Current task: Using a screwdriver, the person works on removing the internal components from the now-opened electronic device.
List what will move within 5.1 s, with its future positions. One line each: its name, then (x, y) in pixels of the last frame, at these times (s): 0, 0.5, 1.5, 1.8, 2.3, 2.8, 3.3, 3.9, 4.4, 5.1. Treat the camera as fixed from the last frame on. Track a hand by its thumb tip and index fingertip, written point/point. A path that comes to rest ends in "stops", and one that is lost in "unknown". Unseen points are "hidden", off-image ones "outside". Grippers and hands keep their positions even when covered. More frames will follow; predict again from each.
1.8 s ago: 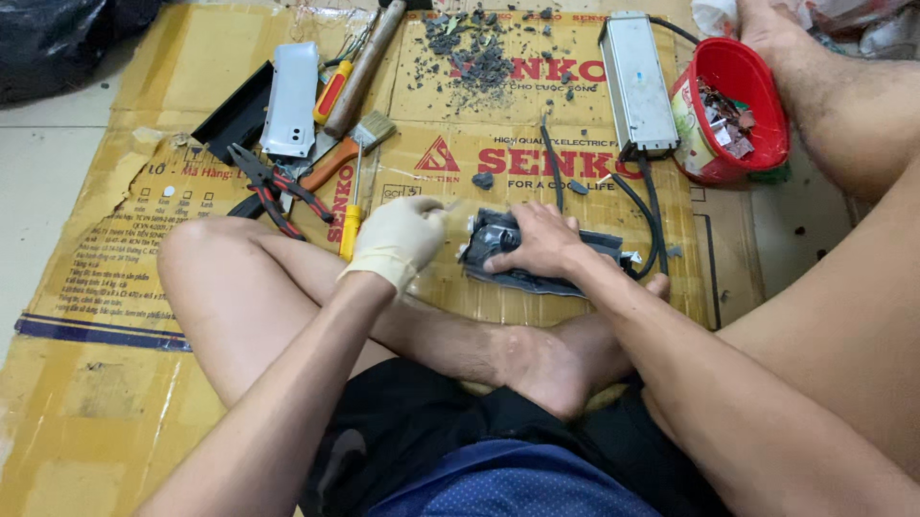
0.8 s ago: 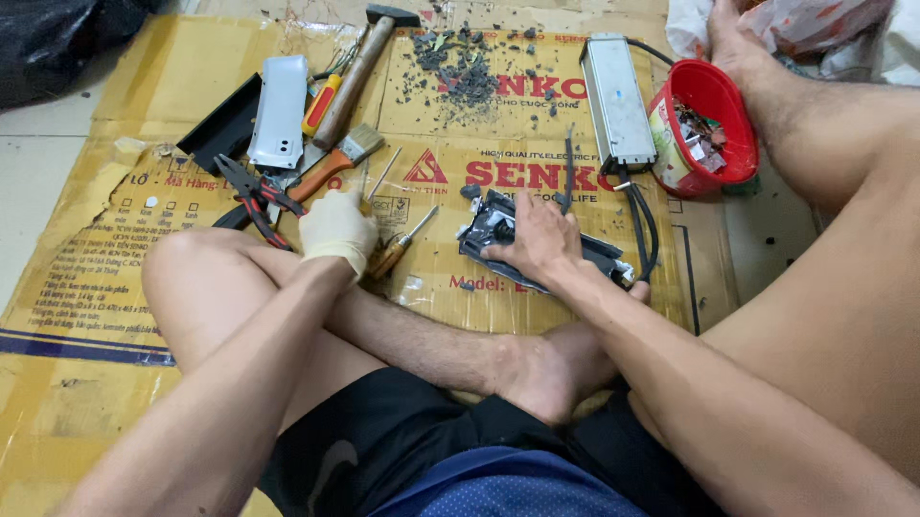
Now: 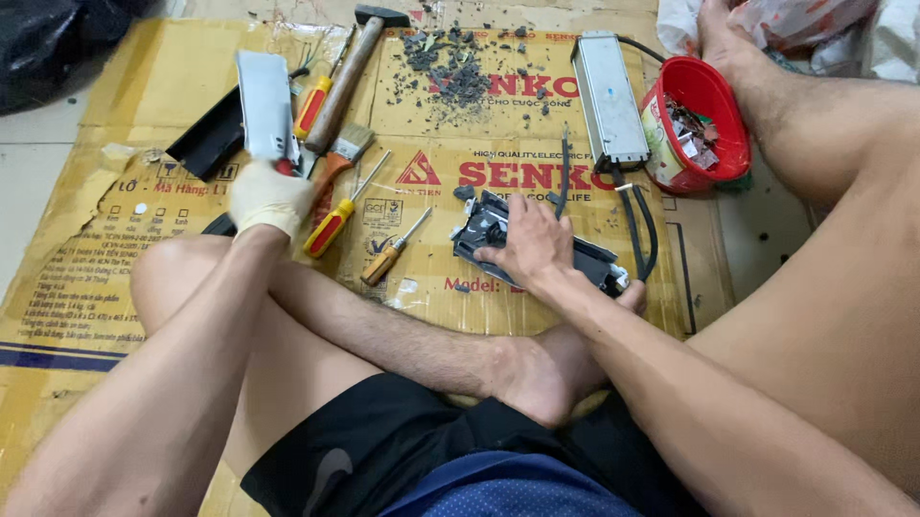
opened black electronic device: (536, 247) (539, 249) (537, 250) (538, 250) (529, 255) (521, 265) (536, 249) (527, 248) (511, 219) (549, 230)
red and black pliers: (282, 168) (429, 229) (435, 226) (444, 223) (426, 229) (408, 253) (408, 235) (412, 238) (408, 240) (418, 229)
left hand: (296, 183)/(295, 183) (421, 240)/(409, 244) (433, 245)/(427, 250) (435, 239)/(425, 243) (420, 249)/(398, 255) (399, 268)/(385, 270) (406, 262)/(392, 246) (426, 286)/(391, 262) (413, 267)/(389, 265) (392, 234)/(390, 233)
right hand: (478, 257)/(510, 216) (476, 252)/(512, 211) (479, 253)/(508, 213) (476, 234)/(507, 211) (486, 242)/(503, 218) (444, 300)/(469, 223) (480, 275)/(506, 208) (466, 279)/(496, 201) (449, 263)/(479, 168) (478, 253)/(524, 190)

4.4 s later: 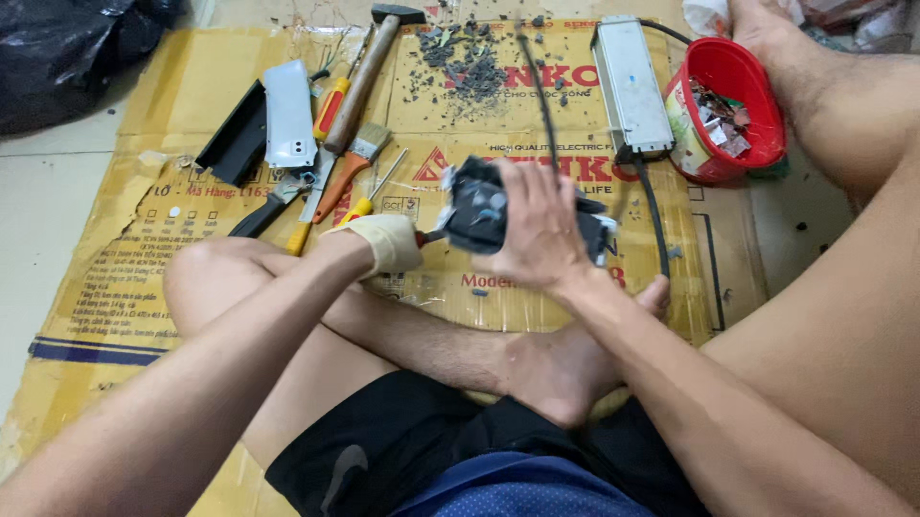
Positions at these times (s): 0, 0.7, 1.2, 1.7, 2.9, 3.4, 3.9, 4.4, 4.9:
opened black electronic device: (526, 214) (567, 224) (566, 221) (567, 214) (558, 229) (543, 235) (563, 227) (562, 246) (549, 243)
small amber-handled screwdriver: (415, 252) (415, 252) (415, 252) (415, 252) (415, 252) (415, 252) (415, 252) (415, 252) (371, 260)
red and black pliers: (424, 237) (434, 227) (455, 232) (451, 237) (438, 227) (415, 243) (440, 226) (373, 189) (354, 203)
left hand: (429, 264)/(407, 262) (408, 232)/(407, 230) (457, 244)/(434, 247) (475, 256)/(464, 267) (436, 246)/(419, 260) (409, 261)/(389, 262) (447, 240)/(417, 239) (385, 216)/(352, 207) (396, 252)/(390, 247)
right hand: (465, 259)/(492, 163) (495, 249)/(541, 184) (496, 240)/(549, 181) (495, 225)/(548, 166) (504, 265)/(517, 182) (483, 278)/(492, 192) (506, 264)/(529, 186) (516, 284)/(520, 214) (520, 300)/(497, 216)

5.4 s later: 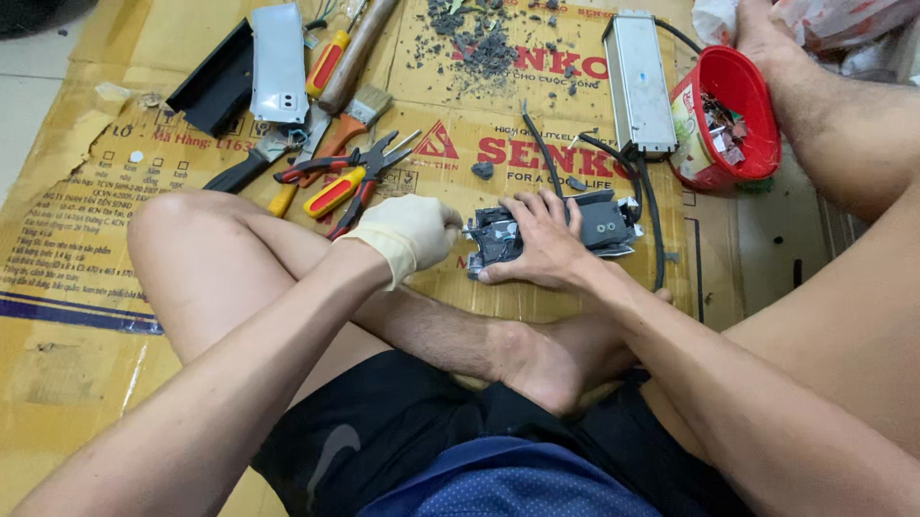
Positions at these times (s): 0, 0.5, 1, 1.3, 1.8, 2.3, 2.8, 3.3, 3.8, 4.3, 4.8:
small amber-handled screwdriver: (457, 227) (467, 231) (469, 231) (471, 235) (470, 231) (468, 227) (475, 224) (476, 224) (477, 223) (478, 222) (488, 236)
left hand: (459, 226)/(461, 227) (467, 235)/(471, 235) (464, 230)/(470, 234) (470, 238)/(476, 237) (485, 243)/(486, 241) (466, 233)/(472, 232) (476, 211)/(480, 217) (487, 231)/(486, 230) (484, 228)/(489, 233) (482, 229)/(489, 222) (487, 238)/(488, 228)
right hand: (477, 278)/(501, 202) (477, 280)/(501, 202) (480, 281)/(501, 201) (477, 277)/(501, 202) (491, 268)/(508, 200) (482, 273)/(506, 199) (480, 273)/(507, 201) (481, 266)/(508, 200) (495, 262)/(512, 199) (485, 277)/(511, 197) (496, 267)/(514, 195)

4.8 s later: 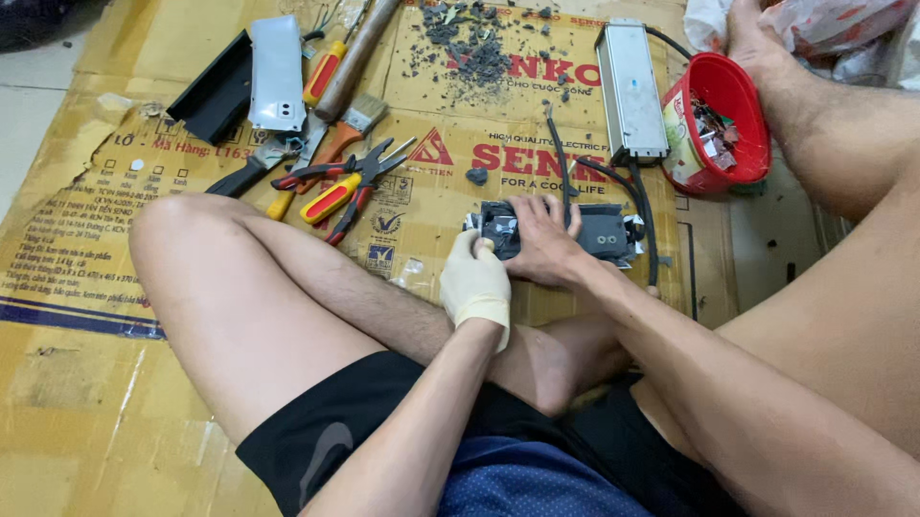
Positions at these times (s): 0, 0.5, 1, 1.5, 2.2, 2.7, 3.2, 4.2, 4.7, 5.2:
small amber-handled screwdriver: (482, 241) (466, 227) (460, 226) (458, 234) (454, 244) (452, 242) (453, 240) (470, 244) (478, 247) (475, 235)
left hand: (481, 242)/(481, 233) (458, 220)/(465, 228) (455, 228)/(466, 226) (474, 242)/(480, 239) (443, 254)/(451, 245) (444, 253)/(454, 244) (453, 249)/(462, 244) (489, 245)/(491, 244) (491, 259)/(491, 262) (517, 228)/(516, 232)
right hand: (490, 272)/(508, 201) (481, 282)/(503, 205) (477, 282)/(500, 206) (482, 283)/(508, 211) (505, 305)/(492, 227) (506, 303)/(490, 225) (505, 301)/(488, 224) (507, 294)/(502, 219) (506, 288)/(510, 215) (508, 268)/(510, 215)

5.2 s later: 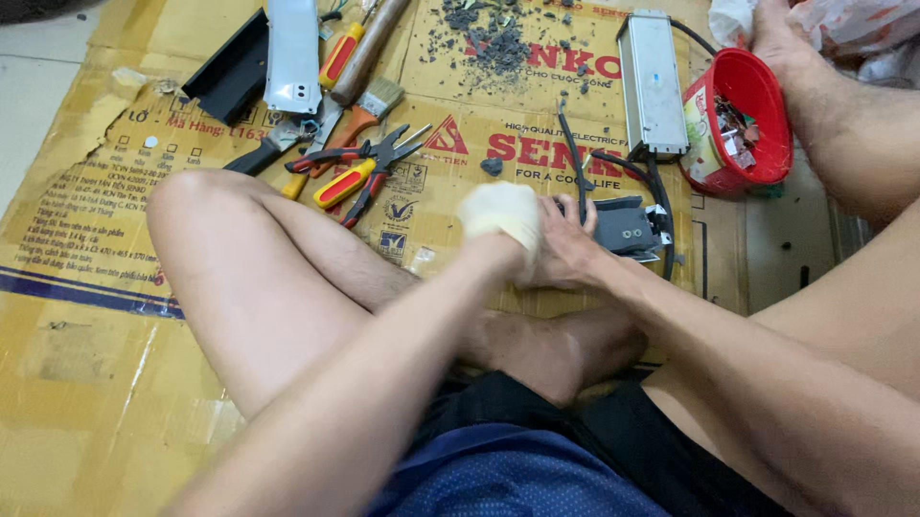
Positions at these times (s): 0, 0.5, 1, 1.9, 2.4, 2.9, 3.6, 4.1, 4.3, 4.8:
opened black electronic device: (586, 231) (583, 231) (583, 234) (582, 231) (583, 233) (588, 203) (579, 216) stops
small amber-handled screwdriver: (491, 227) (488, 215) (485, 202) (493, 214) (470, 188) (406, 211) stops
yellow and red screwdriver: (356, 174) (356, 174) (356, 174) (356, 174) (356, 174) (359, 168) (400, 198) (476, 194) (485, 202) (489, 208)
left hand: (532, 221)/(530, 225) (486, 236)/(487, 239) (484, 207)/(490, 203) (489, 212)/(491, 219) (465, 193)/(462, 198) (375, 182)/(374, 184) (418, 216)/(387, 221) (477, 205)/(456, 205) (493, 212)/(482, 192) (495, 219)/(484, 199)
right hand: (520, 261)/(524, 208) (518, 276)/(525, 205) (514, 274)/(529, 203) (516, 274)/(527, 201) (517, 274)/(528, 202) (526, 214)/(565, 154) (526, 205)/(559, 175) (526, 211)/(553, 172) stops

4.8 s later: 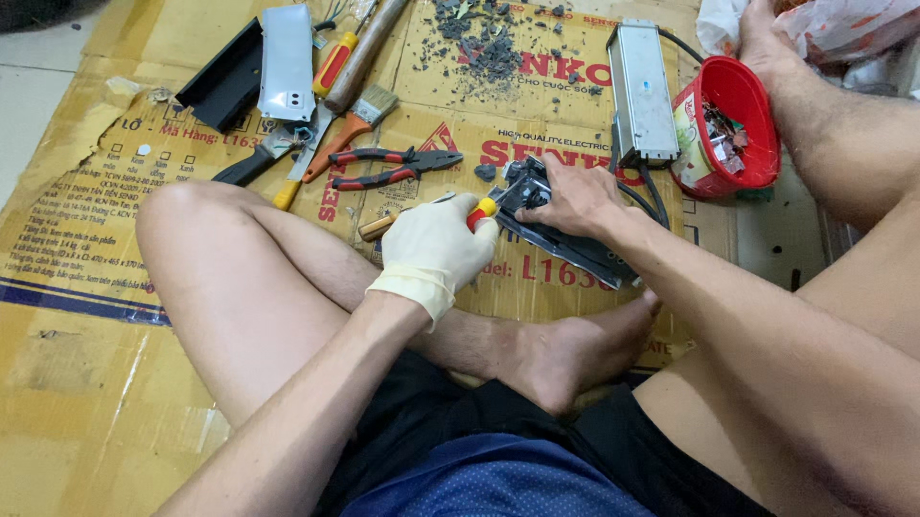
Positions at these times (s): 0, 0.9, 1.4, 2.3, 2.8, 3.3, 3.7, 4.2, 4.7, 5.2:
yellow and red screwdriver: (482, 213) (490, 216) (496, 215) (493, 198) (503, 205) (512, 211) (497, 209) (479, 205) (481, 220) hidden
left hand: (487, 223)/(476, 204) (499, 226)/(484, 214) (504, 227)/(486, 226) (499, 191)/(504, 216) (482, 203)/(479, 200) (518, 215)/(523, 217) (496, 205)/(496, 209) (497, 230)/(481, 233) (481, 213)/(492, 217) (505, 215)/(494, 220)

